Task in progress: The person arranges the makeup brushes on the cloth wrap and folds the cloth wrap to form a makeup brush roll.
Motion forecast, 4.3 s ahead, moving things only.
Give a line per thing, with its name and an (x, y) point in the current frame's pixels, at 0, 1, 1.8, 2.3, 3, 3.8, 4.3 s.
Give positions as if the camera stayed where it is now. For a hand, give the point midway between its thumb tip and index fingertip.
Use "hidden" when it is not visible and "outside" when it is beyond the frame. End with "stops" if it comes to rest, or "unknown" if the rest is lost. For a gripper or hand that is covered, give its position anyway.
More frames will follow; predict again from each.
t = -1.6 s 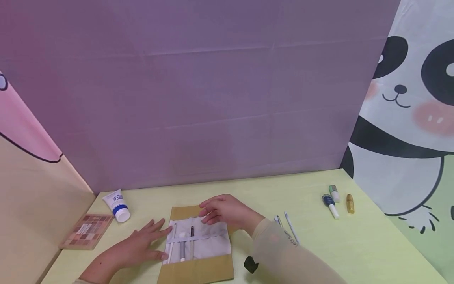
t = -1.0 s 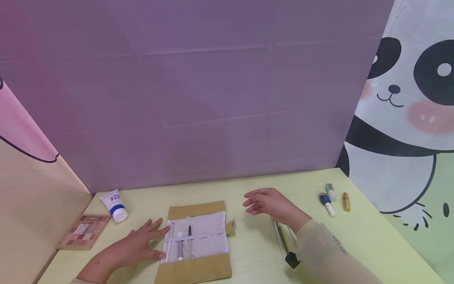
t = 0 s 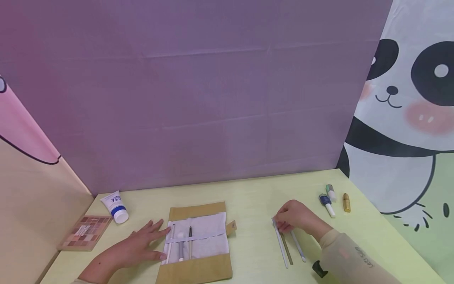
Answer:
slim white makeup brush: (280, 243) (272, 247) (262, 234) (244, 205) (208, 207) (206, 220) (206, 232)
right hand: (267, 219) (261, 227) (254, 213) (239, 187) (203, 189) (198, 205) (199, 218)

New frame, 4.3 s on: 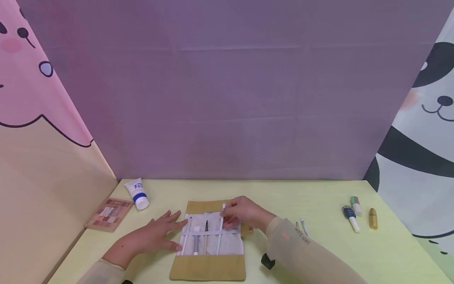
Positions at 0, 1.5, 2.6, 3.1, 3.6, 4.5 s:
slim white makeup brush: (221, 230) (220, 243) stops
gold makeup brush: (297, 225) (297, 225) (297, 225) (304, 253) (303, 254) (255, 202)
right hand: (215, 215) (215, 229) (277, 213) (291, 235) (288, 232) (248, 187)

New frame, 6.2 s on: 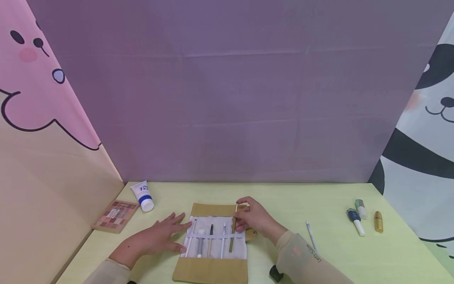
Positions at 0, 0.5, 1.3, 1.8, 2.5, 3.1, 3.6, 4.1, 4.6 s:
gold makeup brush: (233, 230) (232, 237) (232, 243) stops
white makeup brush: (312, 237) (312, 237) (312, 237) (312, 237) (312, 237) (312, 237) (319, 254) (316, 251) (289, 226)
right hand: (228, 208) (227, 215) (226, 225) (225, 228) (252, 212) (295, 217) (301, 229) (298, 226) (277, 203)

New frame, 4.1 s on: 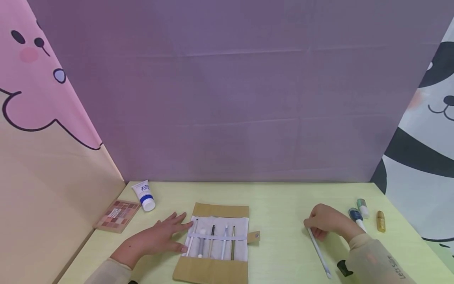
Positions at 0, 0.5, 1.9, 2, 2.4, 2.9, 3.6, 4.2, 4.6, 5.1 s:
white makeup brush: (319, 251) (292, 226) (247, 209) (247, 210) (245, 215) (243, 228) (242, 236) (242, 235) (243, 237) (242, 240)
right hand: (300, 226) (279, 203) (241, 190) (240, 191) (237, 196) (236, 207) (235, 217) (234, 212) (235, 216) (235, 222)

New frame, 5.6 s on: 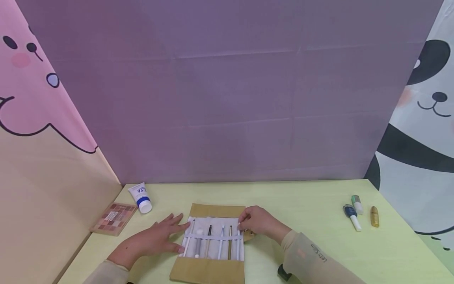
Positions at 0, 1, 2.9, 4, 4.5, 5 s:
tan cloth brush wrap: (212, 243) (212, 243) (211, 243) (215, 249) (220, 246) (223, 246)
gold makeup brush: (230, 243) (230, 243) (230, 243) (229, 240) (233, 232) (231, 230)
white makeup brush: (238, 242) (239, 242) (239, 242) (236, 235) (237, 225) (233, 221)

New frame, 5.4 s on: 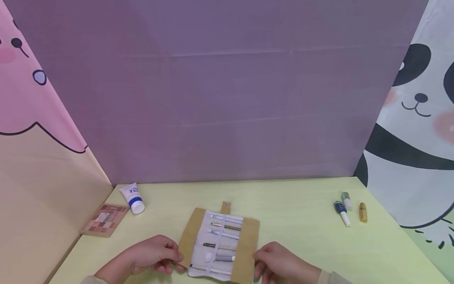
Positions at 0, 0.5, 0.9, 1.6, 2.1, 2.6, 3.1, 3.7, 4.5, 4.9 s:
tan cloth brush wrap: (219, 245) (233, 244) (236, 245) (235, 245) (235, 245) (234, 245) (235, 243) (234, 239) stops
slim white makeup brush: (224, 234) (236, 233) stops
gold makeup brush: (226, 226) (236, 225) stops
white makeup brush: (226, 219) (234, 218) stops
left hand: (177, 256) (189, 272) (187, 275) (192, 265) (200, 275) (199, 277) (199, 274) (198, 257) (199, 248) (202, 247)
right hand: (246, 258) (263, 248) (266, 251) (267, 246) (256, 267) (255, 273) (257, 268) (257, 255) (255, 245) (255, 245)

